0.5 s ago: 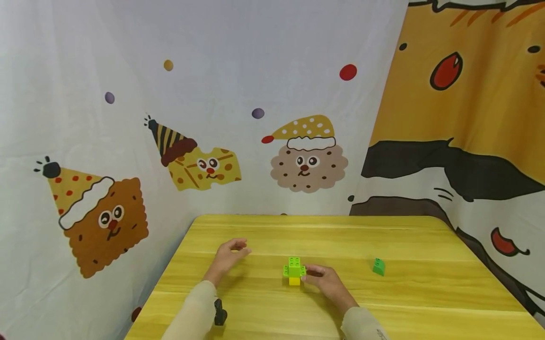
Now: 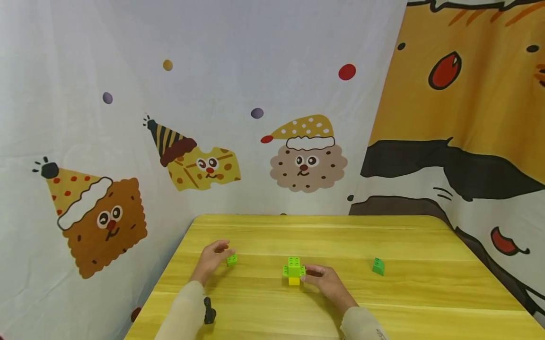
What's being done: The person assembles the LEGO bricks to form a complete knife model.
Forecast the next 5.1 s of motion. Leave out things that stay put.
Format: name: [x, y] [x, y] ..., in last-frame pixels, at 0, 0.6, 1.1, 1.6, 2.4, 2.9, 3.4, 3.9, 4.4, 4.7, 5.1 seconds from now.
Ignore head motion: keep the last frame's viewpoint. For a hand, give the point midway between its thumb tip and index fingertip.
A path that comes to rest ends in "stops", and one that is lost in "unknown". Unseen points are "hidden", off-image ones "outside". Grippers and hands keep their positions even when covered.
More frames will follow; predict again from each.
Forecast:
small lime green square brick: [232, 261] [232, 259] [232, 258] [232, 258] [233, 255] [236, 250] [245, 247] [256, 244] [263, 242] [268, 241] [273, 243]
left hand: [233, 246] [229, 254] [231, 257] [232, 261] [231, 258] [236, 252] [246, 248] [257, 245] [263, 245] [268, 245] [273, 245]

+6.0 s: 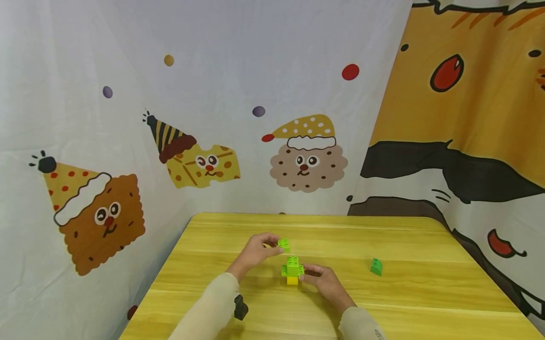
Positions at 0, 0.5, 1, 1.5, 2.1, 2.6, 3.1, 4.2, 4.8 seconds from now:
small lime green square brick: [284, 245] [288, 250] [291, 253] [293, 257] stops
left hand: [284, 246] [289, 251] [292, 255] [294, 259] [294, 258] [296, 258] [296, 260] [296, 260] [291, 265]

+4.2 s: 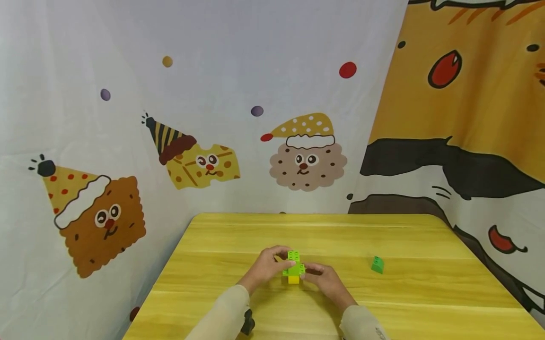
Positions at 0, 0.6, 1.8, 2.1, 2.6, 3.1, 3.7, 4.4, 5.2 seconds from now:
dark green sloped brick: [378, 264] [378, 264] [378, 264] [378, 264] [378, 264] [378, 264] [378, 264] [376, 262] [351, 251]
left hand: [296, 259] [291, 264] [288, 273] stops
right hand: [303, 271] [303, 271] [303, 272] [308, 269] [330, 250] [369, 244] [382, 260] [379, 262] [353, 251]

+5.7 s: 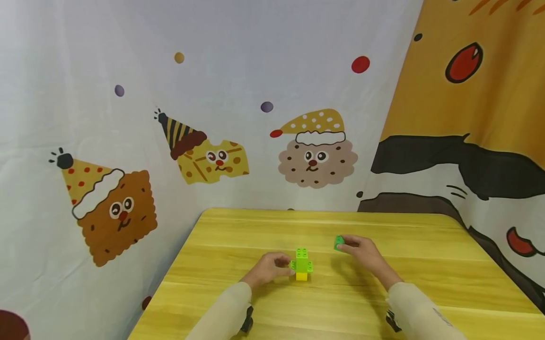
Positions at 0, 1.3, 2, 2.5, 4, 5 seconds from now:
dark green sloped brick: [339, 243] [306, 243] [301, 246] stops
right hand: [341, 242] [305, 246] [301, 249] stops

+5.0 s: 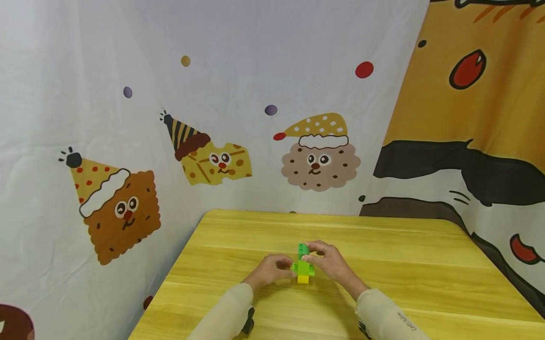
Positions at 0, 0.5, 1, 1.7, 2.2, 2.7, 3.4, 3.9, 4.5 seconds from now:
left hand: [297, 271] [297, 271] [297, 271] [296, 269] [296, 267] [297, 262] [299, 258] [299, 259] [302, 265]

